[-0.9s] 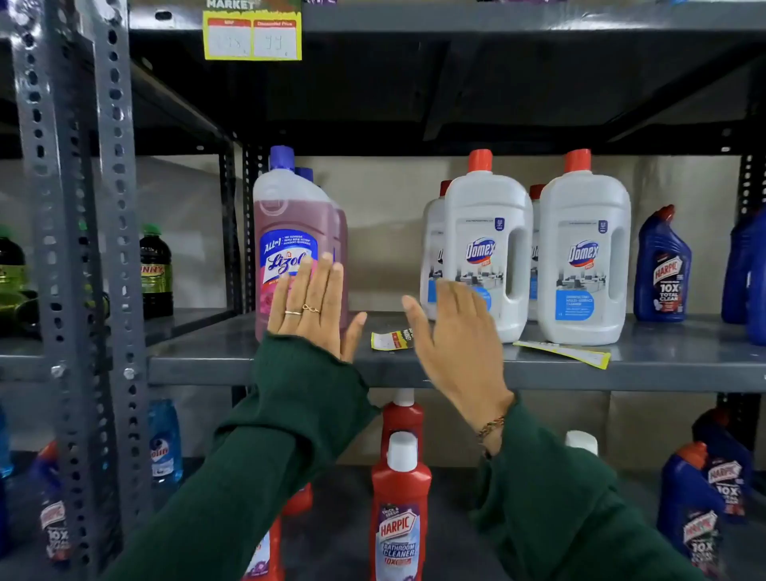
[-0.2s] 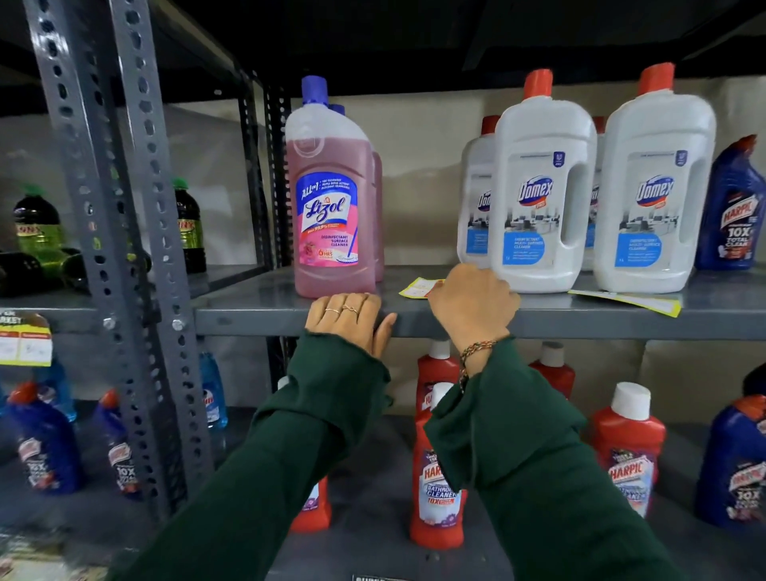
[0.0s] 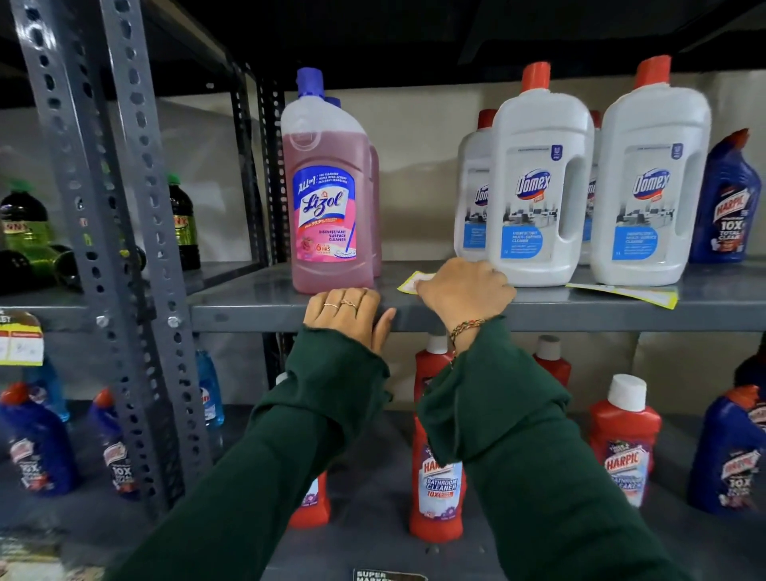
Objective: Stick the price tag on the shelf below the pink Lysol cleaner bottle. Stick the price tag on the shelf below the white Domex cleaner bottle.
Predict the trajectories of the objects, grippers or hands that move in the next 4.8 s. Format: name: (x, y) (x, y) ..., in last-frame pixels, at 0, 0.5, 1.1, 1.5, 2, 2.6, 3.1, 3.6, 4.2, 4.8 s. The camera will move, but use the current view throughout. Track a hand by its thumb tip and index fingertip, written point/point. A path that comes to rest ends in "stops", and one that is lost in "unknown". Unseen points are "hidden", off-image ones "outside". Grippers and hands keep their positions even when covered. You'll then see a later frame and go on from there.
yellow price tag marked 150/75: (415, 284) (423, 241) (341, 330) (336, 358) (338, 336) (342, 336) (342, 334) (294, 335) stops
yellow price tag marked 200/160: (625, 294) (625, 294) (625, 294) (625, 294) (625, 294) (625, 294) (625, 294) (625, 294) (609, 290) (667, 333)
left hand: (384, 299)/(367, 298) (380, 297)/(365, 275) (315, 302)/(317, 295) (313, 330)/(310, 333) (314, 306)/(309, 309) (328, 298)/(326, 302) (301, 296)/(313, 299) (400, 266)/(387, 260) (569, 300)/(532, 313) (628, 312)/(618, 308)
right hand: (432, 281)/(453, 280) (451, 254)/(455, 235) (357, 305)/(349, 293) (351, 328)/(361, 334) (352, 305)/(362, 313) (342, 307)/(373, 304) (376, 296)/(378, 296) (530, 271)/(518, 251) (644, 285)/(658, 267) (680, 308)/(667, 289)

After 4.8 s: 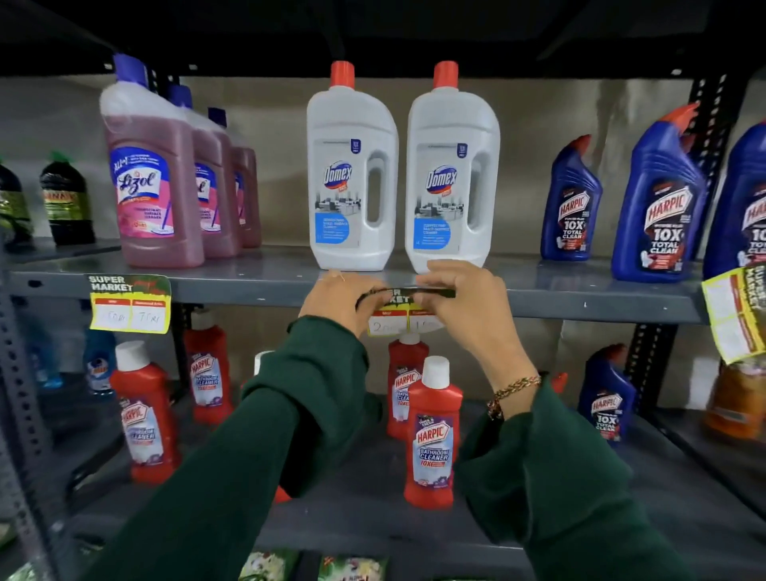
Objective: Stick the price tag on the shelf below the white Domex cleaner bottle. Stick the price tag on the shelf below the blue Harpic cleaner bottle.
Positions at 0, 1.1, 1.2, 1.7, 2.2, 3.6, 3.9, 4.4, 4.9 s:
yellow price tag marked 200/160: (405, 311) (404, 313) (402, 312) (401, 312) (404, 312) (424, 315) stops
yellow price tag marked 120/100: (737, 311) (737, 311) (737, 311) (737, 311) (737, 311) (730, 309) (723, 336) (706, 355) (710, 328)
left hand: (384, 292)/(384, 290) (390, 283)/(389, 277) (396, 291)/(391, 283) (395, 283)/(386, 298) (363, 280)/(377, 273) (636, 302)/(610, 284) (719, 309)/(716, 288) (693, 321)/(680, 321) (695, 293)/(681, 296)
right hand: (421, 290)/(420, 274) (415, 284)/(433, 262) (416, 283)/(427, 274) (413, 283)/(421, 295) (447, 286)/(424, 276) (764, 319)/(761, 314) (747, 324)/(733, 316) (732, 328)/(728, 330) (737, 299)/(736, 298)

